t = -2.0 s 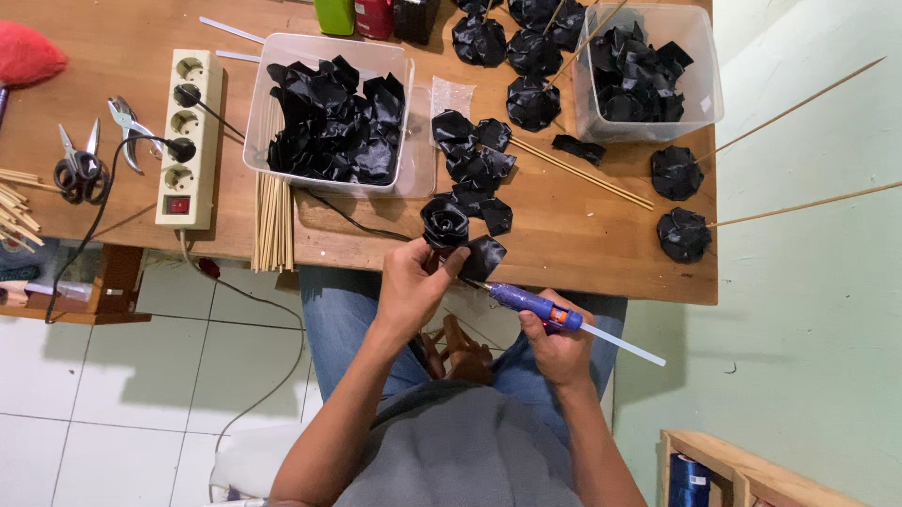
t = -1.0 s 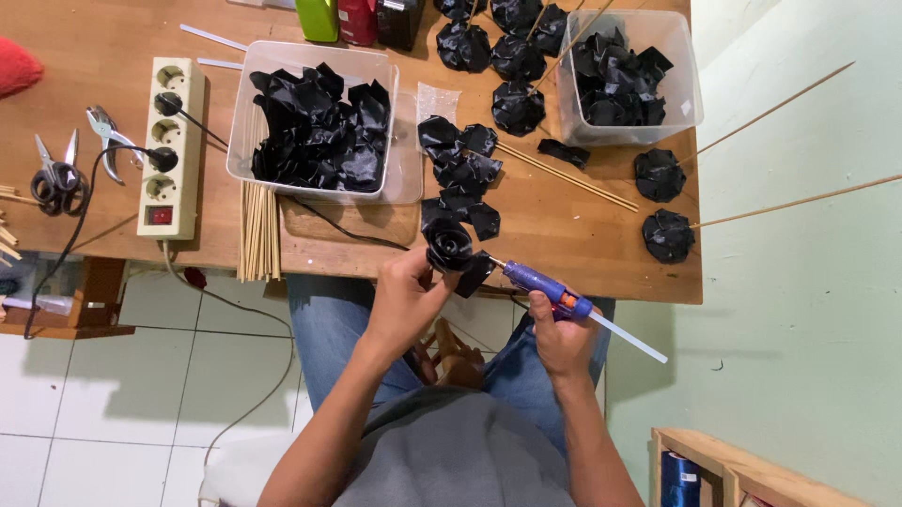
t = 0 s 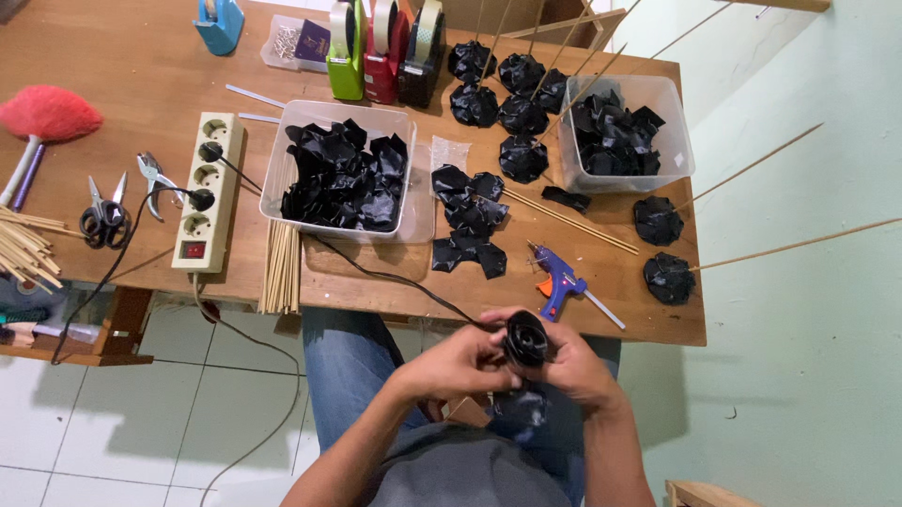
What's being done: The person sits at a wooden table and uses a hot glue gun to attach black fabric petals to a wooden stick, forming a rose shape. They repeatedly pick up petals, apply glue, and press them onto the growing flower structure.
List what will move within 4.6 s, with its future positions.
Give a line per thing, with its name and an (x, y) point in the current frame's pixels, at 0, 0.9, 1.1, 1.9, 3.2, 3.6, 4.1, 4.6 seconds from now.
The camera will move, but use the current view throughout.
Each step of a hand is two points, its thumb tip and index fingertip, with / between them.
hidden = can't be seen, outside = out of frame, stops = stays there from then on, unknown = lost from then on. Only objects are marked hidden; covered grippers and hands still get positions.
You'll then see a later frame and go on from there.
black fabric rose on a wooden stick: (526, 339) (572, 331) (542, 348) (537, 405) (495, 365) (481, 368) (501, 351) (506, 357)
black fabric petal: (519, 408) (467, 323) (473, 324) (502, 340) hidden hidden hidden hidden
left hand: (521, 383)/(511, 387) (455, 307)/(450, 321) (460, 307)/(455, 321) (484, 326)/(478, 338) (477, 332)/(495, 307) (488, 355)/(497, 355) (486, 350)/(495, 344) (487, 354)/(497, 324)
right hand: (500, 370)/(488, 340) (542, 345)/(545, 335) (519, 353)/(519, 346) (539, 384)/(518, 389) (505, 365)/(506, 366) (498, 364)/(501, 368) (515, 354)/(515, 354) (511, 355)/(511, 351)

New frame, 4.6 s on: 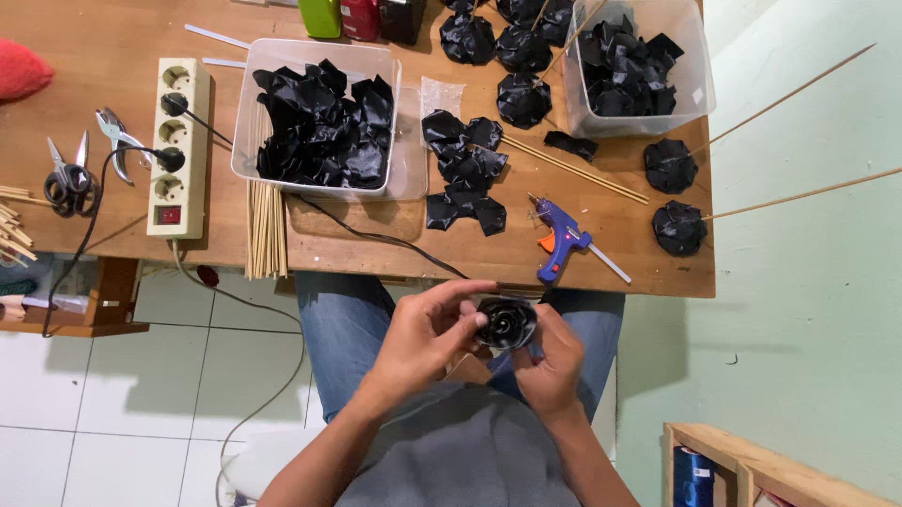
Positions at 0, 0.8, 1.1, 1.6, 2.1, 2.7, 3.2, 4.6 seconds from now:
black fabric rose on a wooden stick: (505, 323) (506, 346) (504, 352) (478, 318) (398, 260) (412, 253) (410, 232) (425, 226)
black fabric petal: hidden hidden hidden hidden (467, 166) (474, 164) (479, 181) (469, 260)
left hand: (484, 321)/(494, 289) (503, 340)/(510, 334) (497, 338)/(508, 338) (485, 327)/(489, 321) (418, 278)/(434, 277) (425, 276)/(445, 281) (425, 262)/(435, 263) (451, 256)/(452, 251)
right hand: (510, 320)/(510, 316) (504, 335)/(496, 342) (500, 344)/(494, 338) (482, 330)/(476, 323) (472, 172)/(473, 156) (464, 172)/(464, 165) (512, 178)/(507, 174) (563, 256)/(575, 252)

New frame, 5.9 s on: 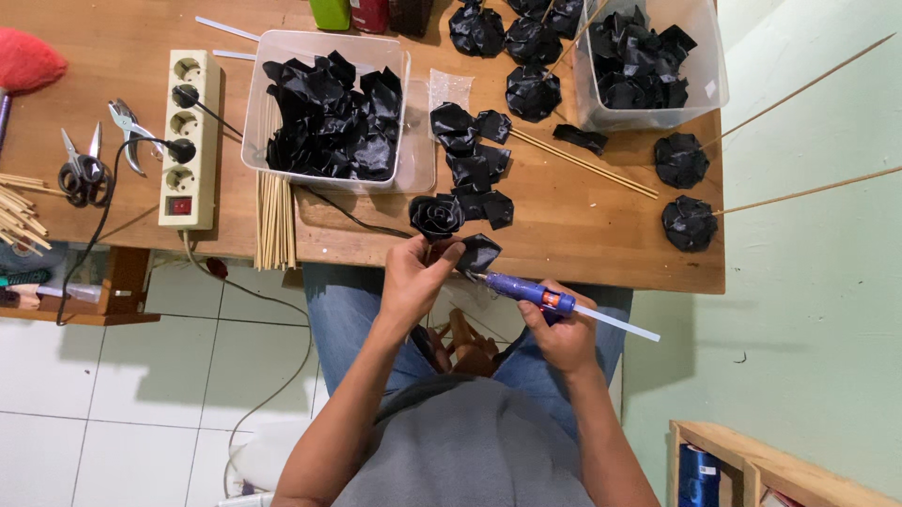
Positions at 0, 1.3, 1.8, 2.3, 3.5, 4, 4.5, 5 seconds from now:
blue hot glue gun: (533, 293) (569, 248) (573, 230) stops
black fabric rose on a wooden stick: (435, 215) (465, 238) (486, 270) (542, 316) (529, 317) (517, 311) (506, 317) (513, 307)
black fabric petal: (478, 253) (494, 279) (508, 338) (526, 380) (498, 284) (499, 290) hidden hidden
left hand: (459, 249)/(461, 243) (480, 266)/(465, 280) (505, 318)/(503, 316) (529, 354)/(515, 353) (479, 280)/(482, 276) (489, 291)/(495, 289) (479, 291)/(493, 289) (502, 331)/(514, 271)
right hand: (520, 298)/(531, 316) (567, 266)/(558, 270) (593, 261)/(584, 260) (514, 350)/(499, 330) (520, 319)/(523, 318) (519, 312)/(519, 317) (508, 311)/(505, 314) (510, 316)/(512, 333)

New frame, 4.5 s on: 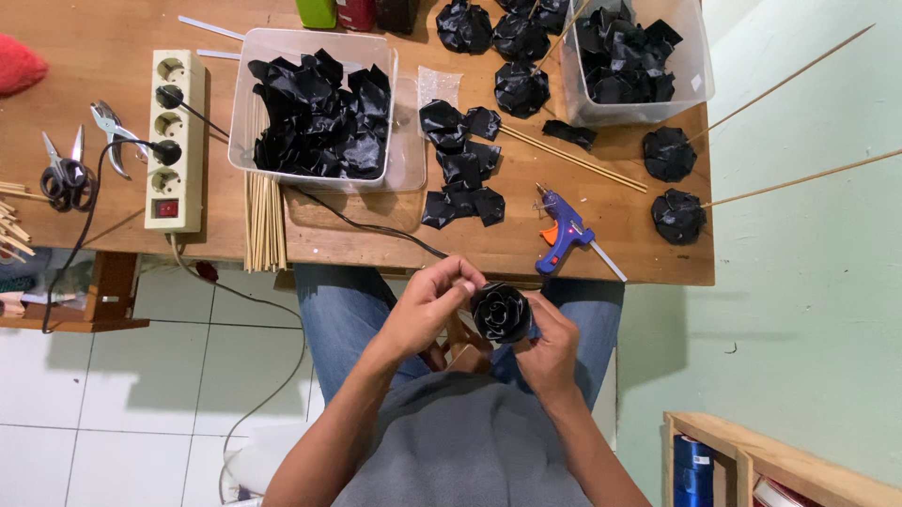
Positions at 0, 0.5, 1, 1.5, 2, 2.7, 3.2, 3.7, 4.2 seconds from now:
black fabric rose on a wooden stick: (500, 313) (507, 303) (508, 292) (501, 295) (507, 316) (507, 330) (505, 334) (506, 338) (452, 284)
left hand: (472, 287)/(486, 285) (496, 327)/(507, 266) (498, 307)/(495, 266) (485, 303)/(488, 305) (486, 330)/(490, 270) (509, 335)/(515, 304) (510, 332)/(514, 309) (509, 339)/(512, 314) (453, 293)/(458, 284)
right hand: (502, 306)/(499, 310) (505, 312)/(506, 329) (498, 315)/(498, 326) (497, 313)/(497, 322) (515, 311)/(503, 318) (497, 317)/(487, 312) (497, 320)/(486, 319) (496, 321)/(486, 324) (486, 271)/(481, 265)

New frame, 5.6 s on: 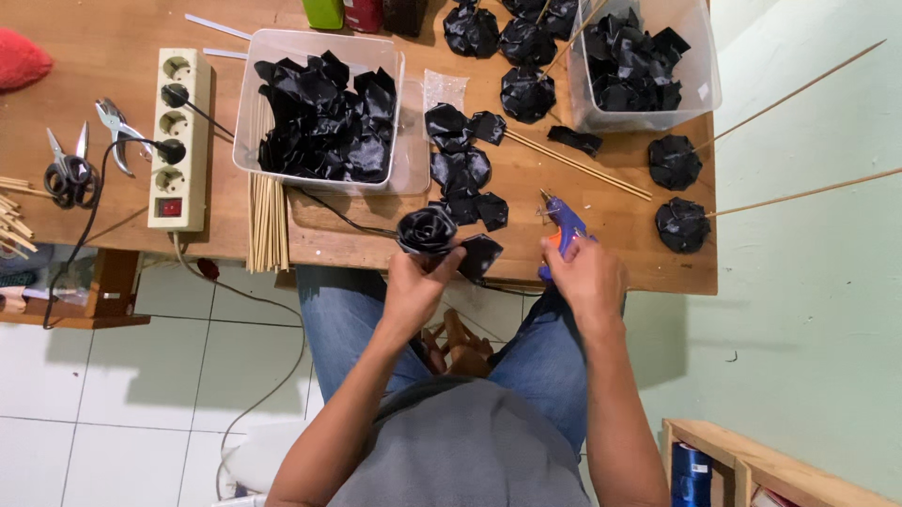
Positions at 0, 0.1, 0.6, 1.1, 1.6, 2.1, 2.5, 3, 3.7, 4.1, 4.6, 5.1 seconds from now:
blue hot glue gun: (567, 228) (569, 229) (569, 256) (527, 297) (533, 302) (543, 297) (554, 284) (562, 234) stops
black fabric rose on a wooden stick: (426, 231) (423, 227) (421, 227) (431, 238) (423, 236) (426, 238) (434, 247) (471, 289) (544, 327) (745, 284) (539, 318) (521, 321)
black fabric petal: (479, 256) (475, 254) (475, 259) (481, 264) (475, 261) (476, 263) (479, 272) (504, 317) (512, 378) (479, 313) (482, 277) (491, 290)
left hand: (464, 250)/(464, 255) (459, 249)/(461, 243) (460, 250)/(461, 240) (469, 253)/(454, 277) (466, 247)/(447, 265) (463, 251)/(459, 252) (465, 252)/(458, 256) (481, 311)/(464, 315) (515, 362)/(510, 367) (471, 302)/(476, 307) (465, 270)/(465, 263) (473, 286)/(469, 284)
right hand: (544, 243)/(566, 268) (547, 252)/(571, 276) (549, 287)/(549, 266) (510, 307)/(520, 311) (521, 306)/(531, 324) (530, 299)/(544, 318) (544, 287)/(555, 310) (564, 254)/(559, 252) (511, 345)/(494, 300) (675, 286)/(684, 282) (519, 306)/(518, 308) (513, 319)/(518, 301)

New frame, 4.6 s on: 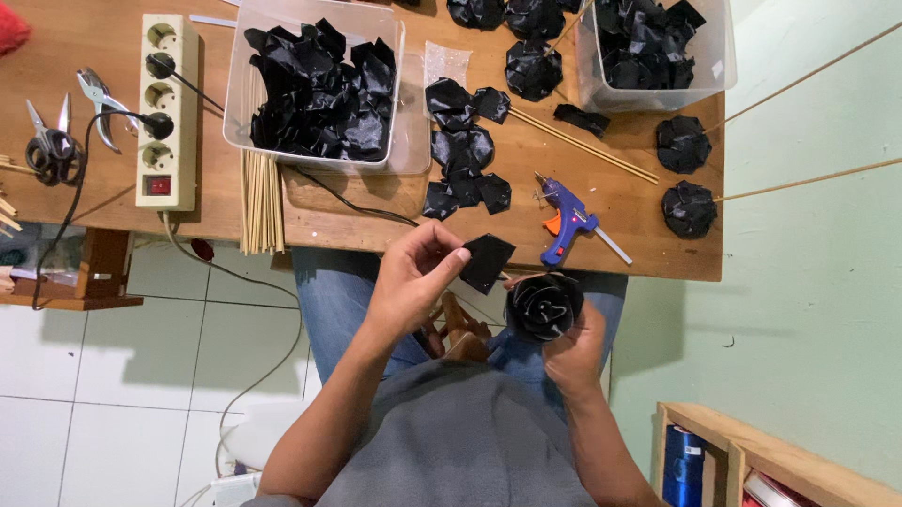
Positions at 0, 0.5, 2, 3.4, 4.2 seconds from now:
black fabric rose on a wooden stick: (544, 306) (525, 308) (486, 319) (479, 319) (320, 233)
left hand: (467, 254)/(467, 247) (476, 271)/(472, 269) (488, 303)/(499, 294) (471, 295)/(489, 295) (342, 257)/(376, 278)
right hand: (523, 293)/(523, 295) (516, 305)/(522, 287) (487, 313)/(494, 304) (487, 311)/(484, 298) (465, 172)/(477, 145)

